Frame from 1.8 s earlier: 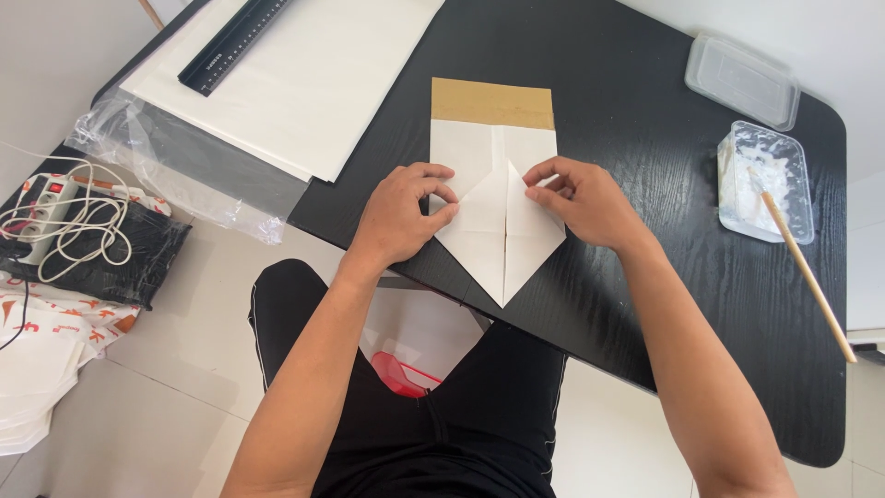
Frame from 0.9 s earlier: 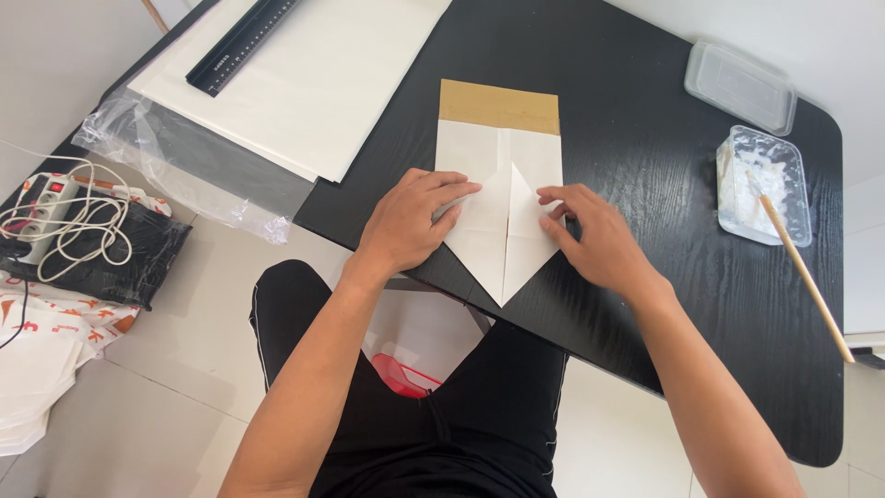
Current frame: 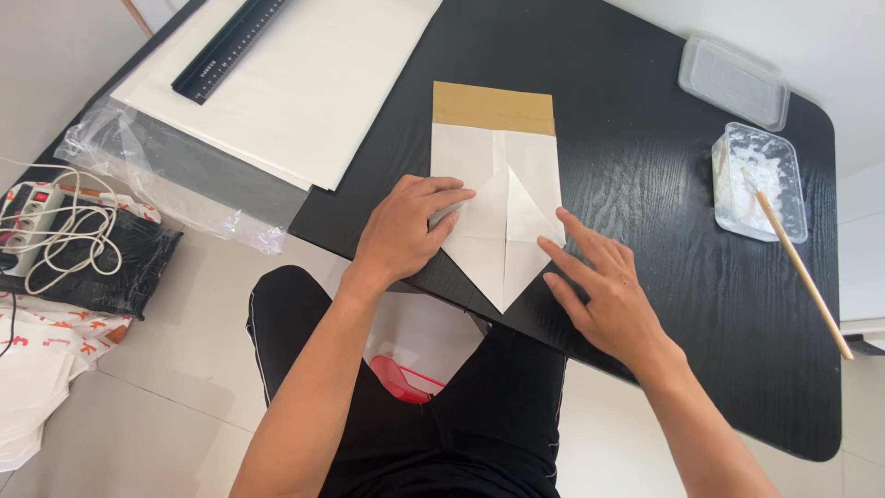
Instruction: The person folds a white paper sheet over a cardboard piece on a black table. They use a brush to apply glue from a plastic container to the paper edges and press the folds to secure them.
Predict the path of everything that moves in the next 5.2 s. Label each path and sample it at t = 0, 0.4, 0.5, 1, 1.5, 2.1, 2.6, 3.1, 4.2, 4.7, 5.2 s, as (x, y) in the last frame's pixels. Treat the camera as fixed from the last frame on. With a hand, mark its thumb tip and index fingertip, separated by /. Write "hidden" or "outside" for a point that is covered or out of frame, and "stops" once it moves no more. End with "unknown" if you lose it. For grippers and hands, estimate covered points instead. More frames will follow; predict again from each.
right hand: (543, 283)/(534, 252) (529, 318)/(524, 287) (523, 331)/(515, 301) (515, 341)/(504, 315) (534, 247)/(528, 212) (508, 173)/(503, 147) (509, 169)/(507, 147) (511, 172)/(509, 151) (516, 188)/(512, 169) (531, 208)/(525, 183) (516, 185)/(513, 168)

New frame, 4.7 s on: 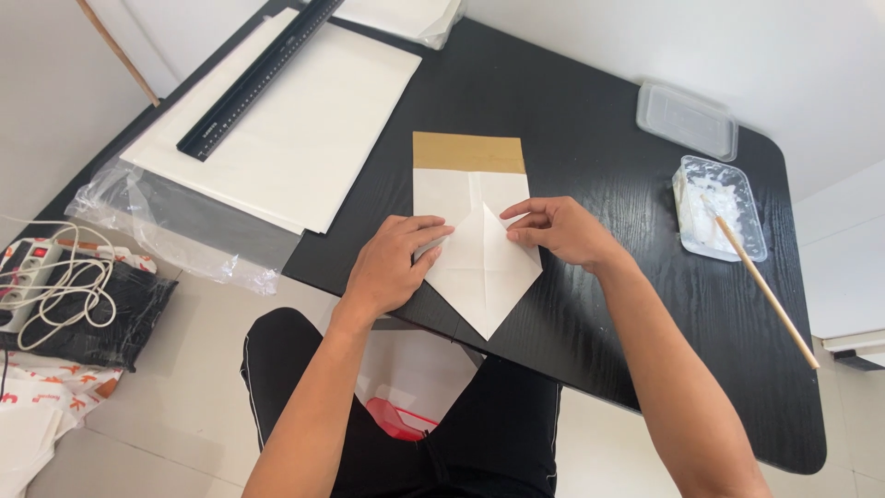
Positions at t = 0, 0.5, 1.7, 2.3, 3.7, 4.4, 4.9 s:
left hand: (439, 246)/(450, 231) (439, 246)/(450, 230) (440, 248)/(445, 242) (449, 237)/(447, 237) (496, 222)/(500, 213) (474, 218)/(459, 200) (443, 245)/(443, 239)
right hand: (508, 239)/(502, 217) (494, 219)/(490, 203) (519, 246)/(515, 228) (516, 238)/(513, 228) (517, 247)/(518, 210) (518, 248)/(518, 215) (495, 217)/(492, 195)

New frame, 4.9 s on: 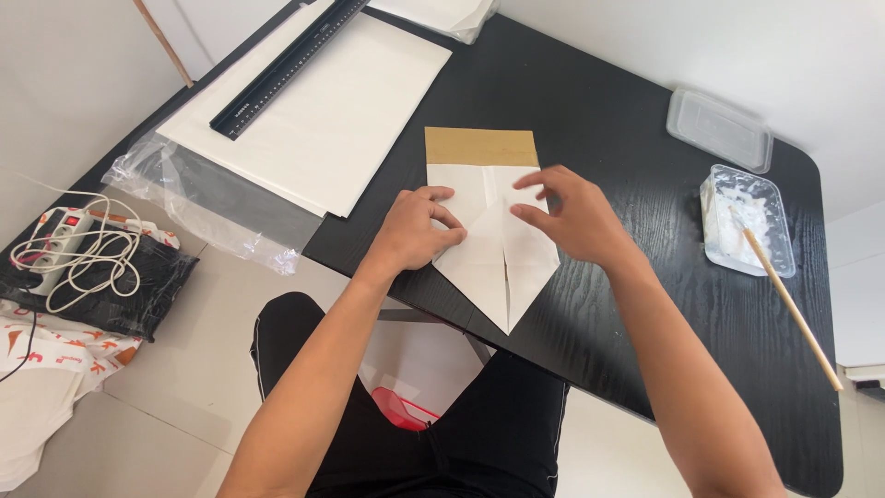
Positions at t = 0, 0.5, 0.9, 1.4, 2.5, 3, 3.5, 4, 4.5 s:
left hand: (462, 237)/(461, 231) (466, 237)/(462, 233) (466, 238)/(461, 234) (469, 237)/(465, 234) (480, 243)/(490, 227) (515, 236)/(520, 227) (526, 235)/(529, 228) (529, 227)/(524, 222) (515, 221)/(515, 215)
right hand: (516, 212)/(514, 190) (470, 229)/(470, 230) (482, 220)/(484, 221) (528, 230)/(523, 207) (530, 238)/(527, 227) (532, 238)/(533, 209) stops

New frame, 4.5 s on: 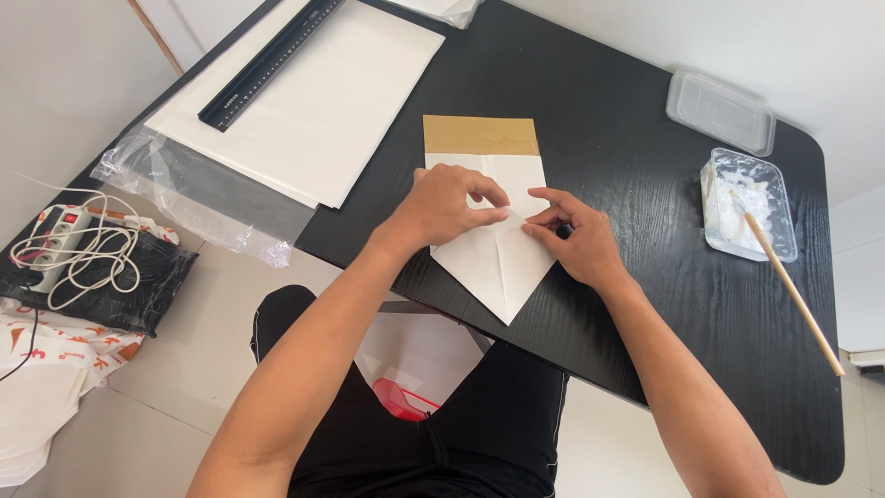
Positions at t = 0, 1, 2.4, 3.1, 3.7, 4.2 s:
left hand: (508, 210)/(508, 204) (508, 196)/(507, 201) (464, 224)/(473, 220) (464, 234)/(472, 226) (507, 233)/(511, 219) (518, 219)/(518, 217)
right hand: (527, 228)/(531, 193) (526, 228)/(530, 194) (529, 232)/(525, 220) stops

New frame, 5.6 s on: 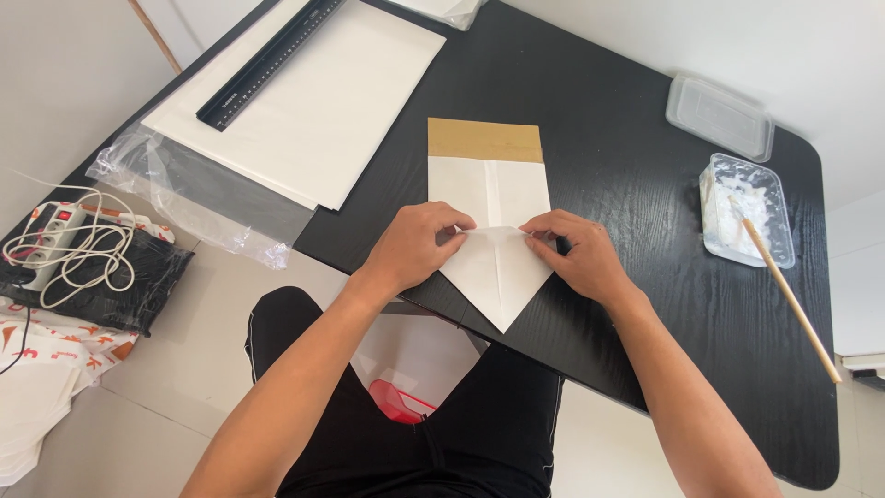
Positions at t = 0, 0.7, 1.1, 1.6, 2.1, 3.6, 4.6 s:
left hand: (464, 236)/(474, 225) (461, 232)/(469, 228) (463, 240)/(474, 236) (461, 246)/(475, 244) (461, 251)/(477, 248) (473, 258)/(483, 268) (474, 243)/(479, 224)
right hand: (530, 240)/(522, 232) (534, 241)/(524, 233) (538, 245)/(523, 239) (538, 247)/(522, 241) (538, 250)/(516, 243) (526, 255)/(510, 264) (606, 201)/(592, 179)

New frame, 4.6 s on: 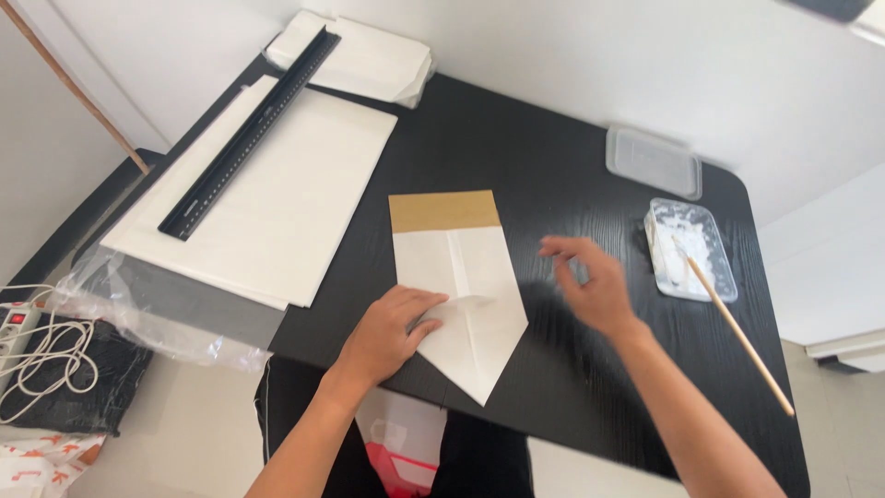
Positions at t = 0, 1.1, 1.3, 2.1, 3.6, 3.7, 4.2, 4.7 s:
white folded paper bag with brown cardboard insert: (458, 288) (447, 265) (449, 263) (447, 265) stops
left hand: (443, 319)/(446, 297) (435, 311)/(434, 290) (434, 311)/(434, 289) (432, 311)/(431, 290) (429, 303)/(428, 284) (429, 302)/(428, 285) (426, 296)/(425, 287) (427, 298)/(434, 289)
right hand: (559, 259)/(544, 241) (757, 42)/outside (756, 41)/(778, 37) (762, 42)/(799, 19) (635, 119)/(658, 66) (573, 186)/(570, 143) (490, 292)/(477, 270) (487, 288)/(474, 280)

